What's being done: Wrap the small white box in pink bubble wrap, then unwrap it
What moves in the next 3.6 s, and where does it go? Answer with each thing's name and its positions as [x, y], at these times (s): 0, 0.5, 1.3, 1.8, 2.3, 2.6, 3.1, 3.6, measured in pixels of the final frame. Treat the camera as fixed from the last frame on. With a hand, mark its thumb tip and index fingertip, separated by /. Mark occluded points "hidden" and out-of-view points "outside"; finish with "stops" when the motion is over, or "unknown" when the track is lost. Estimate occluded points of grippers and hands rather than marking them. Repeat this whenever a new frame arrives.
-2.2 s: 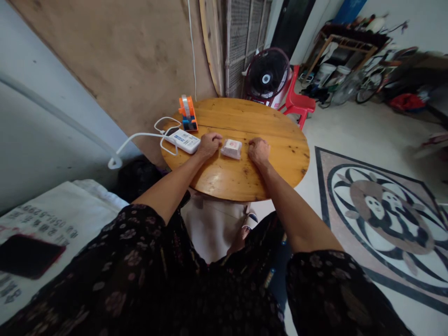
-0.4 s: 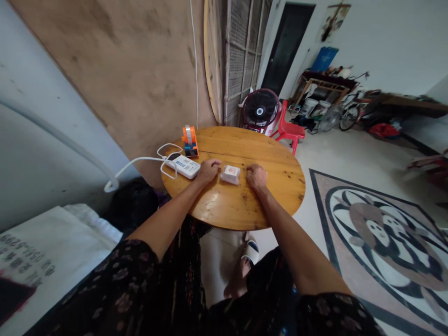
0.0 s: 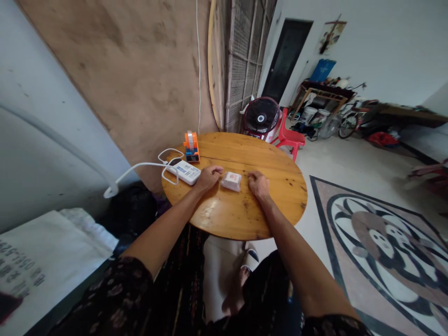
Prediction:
left hand: [218, 174]/[223, 170] [224, 184]/[228, 169] [224, 184]/[231, 172] [223, 184]/[229, 169] [226, 186]/[230, 168] [224, 187]/[229, 168] [226, 187]/[231, 172] [225, 183]/[233, 171]
right hand: [251, 177]/[247, 173] [232, 189]/[236, 169] [230, 188]/[232, 170] [230, 188]/[235, 167] [233, 188]/[236, 169] [237, 189]/[239, 169] [240, 190]/[240, 170] [243, 186]/[238, 173]

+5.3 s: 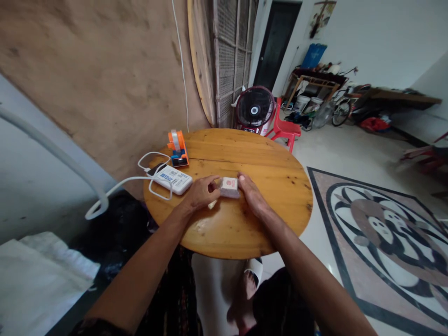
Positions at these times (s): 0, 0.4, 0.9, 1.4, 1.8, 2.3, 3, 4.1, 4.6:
left hand: [217, 191]/[222, 178] [218, 193]/[222, 187] [218, 193]/[221, 190] [220, 195]/[225, 179] [221, 197]/[226, 180] [226, 175]/[229, 164] [223, 181]/[233, 173] [227, 183]/[235, 175] [227, 183]/[235, 176]
right hand: [239, 179]/[238, 169] [235, 199]/[239, 183] [230, 202]/[235, 184] unknown

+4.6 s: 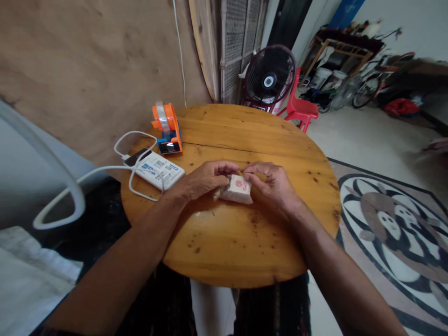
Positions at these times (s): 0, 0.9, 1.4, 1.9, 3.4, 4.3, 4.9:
left hand: [232, 183]/[243, 172] [228, 201]/[241, 185] unknown
right hand: [245, 176]/[242, 179] [245, 188]/[243, 186] [243, 196]/[234, 183] [246, 195]/[243, 196] [247, 180]/[244, 182] [245, 182]/[243, 181] [249, 174]/[247, 178]

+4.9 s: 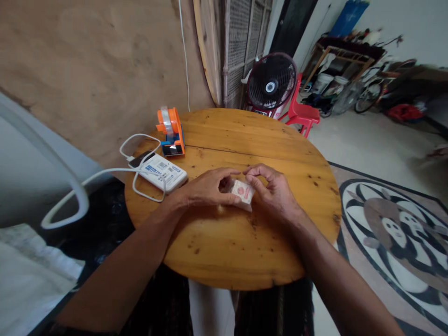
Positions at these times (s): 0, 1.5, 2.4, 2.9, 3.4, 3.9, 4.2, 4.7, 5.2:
small white box: [242, 193] [242, 205] [246, 183] stops
pink bubble wrap sheet: [242, 195] [245, 192] [238, 188] [239, 192] [246, 187] [245, 181] [249, 178] [249, 178] [245, 172]
left hand: [240, 200]/[244, 176] [242, 182]/[245, 176] [235, 174]/[234, 175] [242, 172]/[241, 172] [230, 163]/[228, 167] [223, 157]/[221, 156] [232, 170]/[230, 174] [238, 174]/[233, 172] [219, 156]/[215, 159]
right hand: [249, 177]/[247, 181] [262, 156]/[262, 162] [269, 140]/[269, 147] [233, 173]/[243, 174] [261, 166]/[261, 168] [262, 159]/[265, 164] [263, 158]/[267, 159] [256, 156]/[252, 157] [265, 151]/[268, 154]

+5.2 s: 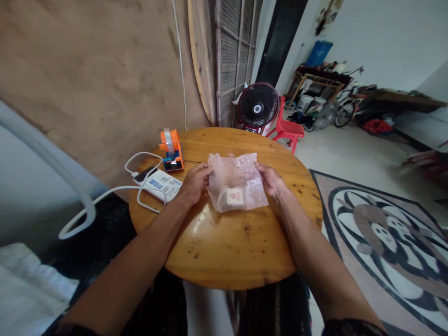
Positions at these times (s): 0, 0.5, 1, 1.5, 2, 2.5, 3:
left hand: [214, 169]/[211, 172] [211, 169]/[208, 164] [211, 171]/[215, 169] [216, 178]/[221, 174] [223, 181]/[227, 179] [231, 186]/[229, 188] [229, 190]/[221, 198]
right hand: [253, 164]/[256, 167] [256, 163]/[262, 170] [257, 164]/[259, 166] [257, 164]/[259, 166] [289, 155]/[279, 163] [266, 187]/[242, 177] [246, 193]/[236, 177]

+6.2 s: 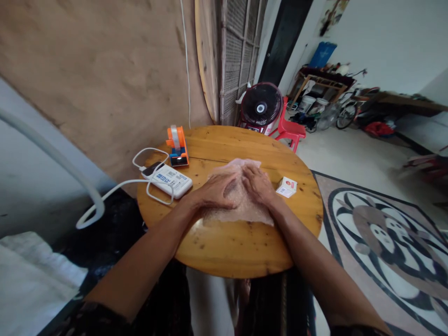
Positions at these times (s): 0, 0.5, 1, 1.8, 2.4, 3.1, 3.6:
left hand: [236, 206]/[240, 175] [236, 197]/[230, 174] [234, 198]/[226, 173] [232, 195]/[234, 183] [237, 206]/[241, 189] [237, 208]/[240, 189] [237, 206]/[234, 196]
right hand: [244, 177]/[243, 167] [244, 178]/[245, 169] [244, 178]/[247, 169] [246, 177]/[248, 168] [247, 177]/[248, 168] [262, 176]/[259, 168] [286, 192]/[289, 181]

